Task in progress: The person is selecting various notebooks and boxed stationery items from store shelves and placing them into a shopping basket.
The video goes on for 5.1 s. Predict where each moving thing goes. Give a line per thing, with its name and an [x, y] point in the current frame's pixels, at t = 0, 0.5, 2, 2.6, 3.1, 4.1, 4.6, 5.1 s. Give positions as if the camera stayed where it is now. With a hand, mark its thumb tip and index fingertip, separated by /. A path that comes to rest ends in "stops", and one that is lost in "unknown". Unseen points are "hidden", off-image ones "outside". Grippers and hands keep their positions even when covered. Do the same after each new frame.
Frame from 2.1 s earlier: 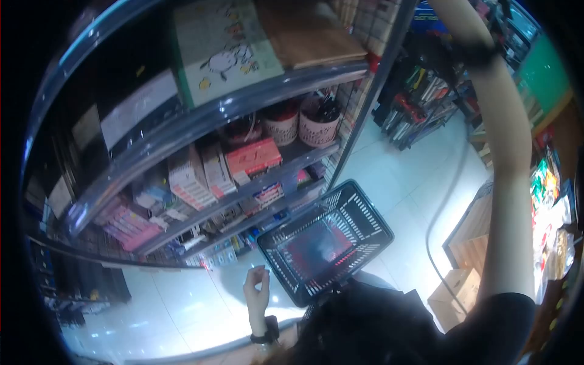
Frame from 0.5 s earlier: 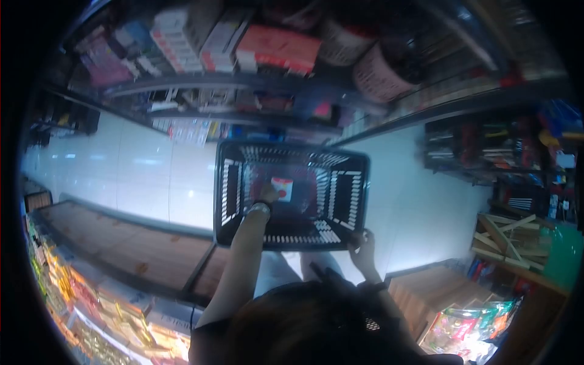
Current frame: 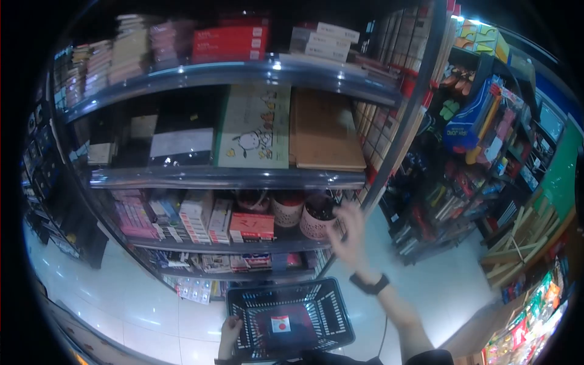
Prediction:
small white and red ink pad box: [338, 33] [331, 30] [281, 325] stops
small white and red ink pad box: [328, 43] [328, 43] [328, 43] [328, 43] [328, 43] [328, 43] [323, 41] [285, 269]
left hand: [241, 322]/[238, 318] [221, 346]/[215, 340] [278, 327]/[270, 322] [276, 325]/[271, 321] [276, 322]/[271, 319] [242, 329]/[242, 330] [239, 330]/[236, 329] [247, 313]/[253, 313]
right hand: [332, 229]/[339, 213] [318, 20]/[352, 21] [279, 328]/[281, 322] [281, 326]/[283, 321] [281, 324]/[285, 321] [313, 200]/[314, 195] [323, 48]/[332, 32] [313, 278]/[304, 273]

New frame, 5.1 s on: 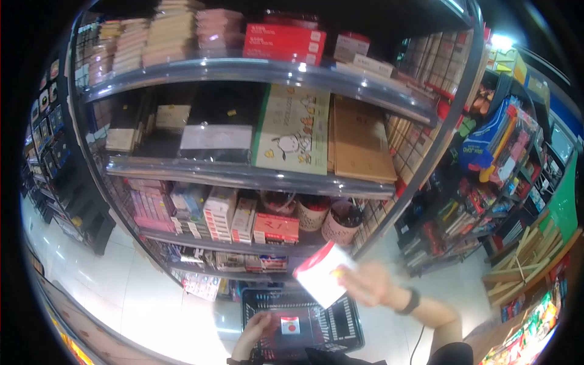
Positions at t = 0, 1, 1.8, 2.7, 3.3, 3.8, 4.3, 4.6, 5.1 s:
small white and red ink pad box: [325, 274] [292, 323] stops
small white and red ink pad box: [372, 66] [372, 66] [372, 66] [372, 66] [380, 57] [314, 316] [304, 336] [293, 321] [292, 322]
left hand: [267, 315]/[272, 315] [291, 327]/[280, 320] [285, 325]/[282, 321] [253, 331]/[248, 327] [244, 350]/[233, 344] [299, 330]/[300, 320] [300, 337]/[298, 332] [287, 322]/[285, 320] [284, 321]/[283, 317]
right hand: [351, 284]/[345, 278] [295, 321]/[294, 323] [296, 317]/[296, 319] [388, 119]/[391, 119] [378, 44]/[389, 47] [327, 322]/[325, 310] [310, 334]/[309, 328] [296, 324]/[295, 320] [295, 323]/[299, 320]

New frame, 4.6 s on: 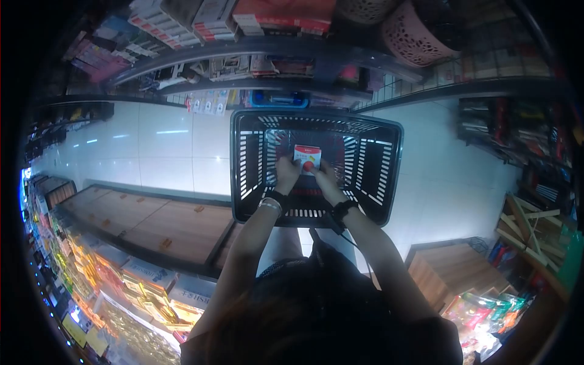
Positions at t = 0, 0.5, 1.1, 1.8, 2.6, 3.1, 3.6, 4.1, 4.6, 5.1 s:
small white and red ink pad box: [307, 155] [307, 155] [307, 155] [307, 155] [307, 155] [307, 155] [307, 155] [307, 155] [305, 159] [319, 157]
left hand: [299, 161]/[297, 156] [296, 157]/[295, 151] [301, 154]/[297, 151] [301, 166]/[295, 159] [292, 303]/[285, 251] [219, 280]/[217, 257] [210, 263]/[208, 241] [263, 212]/[260, 199] [302, 169]/[297, 164] [314, 174]/[304, 162]
right hand: [310, 167]/[311, 159] [311, 161]/[318, 155] [312, 157]/[318, 155] [312, 174]/[316, 173] unknown

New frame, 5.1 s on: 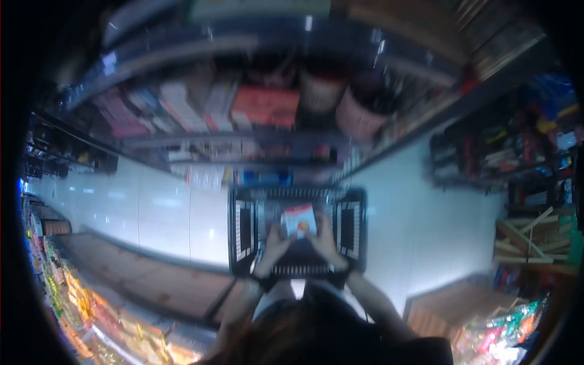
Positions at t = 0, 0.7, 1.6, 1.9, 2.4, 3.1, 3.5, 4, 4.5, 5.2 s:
small white and red ink pad box: hidden [290, 227] [290, 227] [290, 227] [290, 227] [290, 227] [290, 227] [290, 227] [294, 225] [312, 177]

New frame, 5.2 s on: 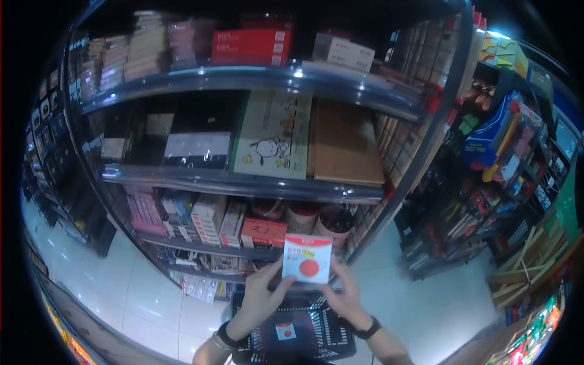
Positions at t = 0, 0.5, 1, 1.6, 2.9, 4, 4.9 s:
small white and red ink pad box: [286, 331] [286, 331] [286, 331] [286, 331] [286, 329] [290, 315] [257, 325]
small white and red ink pad box: [307, 258] [380, 24] [361, 38] [360, 37] hidden hidden hidden
left hand: [293, 279]/[284, 256] [363, 34]/[353, 32] [346, 34]/[334, 32] [347, 37]/[333, 28] [284, 335]/[278, 333] [283, 328]/[274, 318] [251, 334]/[248, 328]
right hand: [320, 283]/[332, 257] [402, 38]/[409, 31] [379, 44]/[381, 43] [381, 48]/[387, 40] [292, 336]/[294, 334] [300, 329]/[303, 315] [266, 336]/[271, 328]

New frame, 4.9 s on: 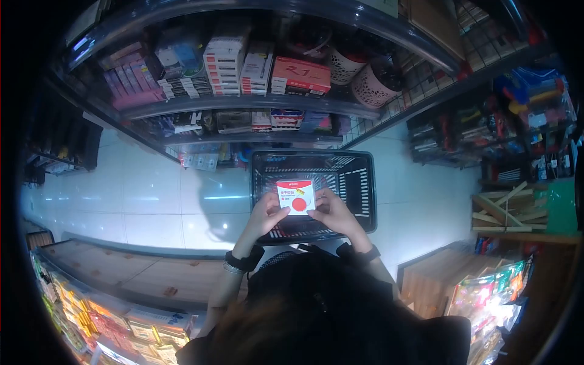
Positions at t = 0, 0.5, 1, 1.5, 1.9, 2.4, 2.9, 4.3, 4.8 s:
small white and red ink pad box: [296, 197] [313, 202] [417, 189] [559, 170] hidden hidden hidden hidden hidden
left hand: [288, 211]/[282, 201] [308, 217]/[297, 209] [402, 205]/[389, 183] [530, 184]/[548, 140] unknown
right hand: [311, 212]/[315, 200] [329, 215]/[330, 201] [414, 206]/[414, 181] [519, 168]/[536, 143] unknown

